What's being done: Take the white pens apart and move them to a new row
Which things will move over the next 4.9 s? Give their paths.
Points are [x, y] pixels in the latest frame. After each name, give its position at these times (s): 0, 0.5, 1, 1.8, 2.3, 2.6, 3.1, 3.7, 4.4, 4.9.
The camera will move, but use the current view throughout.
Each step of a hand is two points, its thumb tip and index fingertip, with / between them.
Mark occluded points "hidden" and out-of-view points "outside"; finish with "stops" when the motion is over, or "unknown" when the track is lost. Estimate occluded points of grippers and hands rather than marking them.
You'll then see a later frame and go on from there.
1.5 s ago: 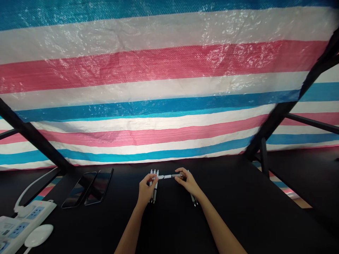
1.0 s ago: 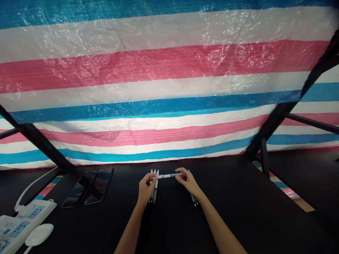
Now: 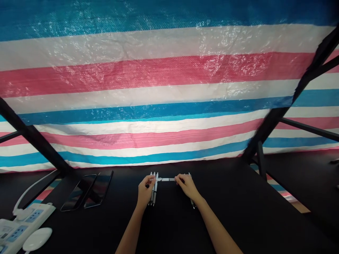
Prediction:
white pen with grey grip: [166, 179] [165, 181] [164, 180] [161, 181] [155, 191] [155, 192] [153, 193] [153, 190] [153, 194] [150, 194]
left hand: [155, 178]/[156, 178] [155, 179]/[156, 178] [155, 178]/[156, 178] [150, 175]/[148, 172] [149, 176]/[149, 171] [149, 176]/[149, 173] [148, 176]/[148, 173] [148, 175]/[147, 171] [149, 176]/[148, 173] [148, 175]/[147, 170]
right hand: [175, 176]/[175, 183] [176, 177]/[176, 183] [175, 179]/[174, 181] [173, 183]/[173, 185] [188, 171]/[185, 175] [188, 171]/[185, 174] [206, 168]/[202, 170] stops

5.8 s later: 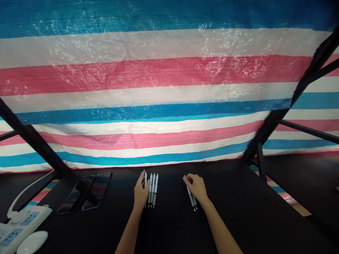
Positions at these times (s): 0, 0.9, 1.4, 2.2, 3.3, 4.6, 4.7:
white pen with grey grip: [146, 185] [149, 187] [151, 189] stops
white pen with grey grip: [190, 193] [186, 190] [181, 196] [170, 183] [167, 184] [168, 181] [168, 181]
left hand: [150, 179]/[146, 171] [159, 182]/[157, 174] [169, 189]/[174, 185] [163, 187]/[164, 183] [156, 180]/[159, 190] [157, 181]/[160, 182] [157, 181]/[160, 181]
right hand: [183, 177]/[188, 184] [180, 178]/[180, 176] [171, 189]/[171, 191] [183, 176]/[179, 179] [178, 179]/[175, 180] [179, 179]/[176, 177] [179, 179]/[176, 174]

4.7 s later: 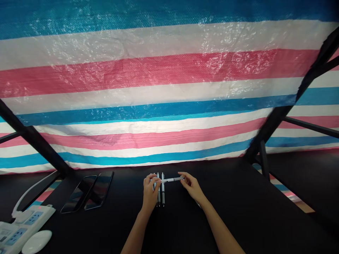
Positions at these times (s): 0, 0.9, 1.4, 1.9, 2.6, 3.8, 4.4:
left hand: [159, 180]/[161, 181] [158, 180]/[161, 180] [158, 179]/[160, 180] [157, 178]/[158, 179] [150, 177]/[152, 179] [145, 175]/[148, 185] [147, 175]/[149, 186]
right hand: [180, 179]/[177, 173] [179, 178]/[176, 177] [179, 178]/[175, 180] [176, 182]/[174, 179] [179, 180]/[176, 179] [184, 177]/[181, 178] [184, 177]/[182, 178]

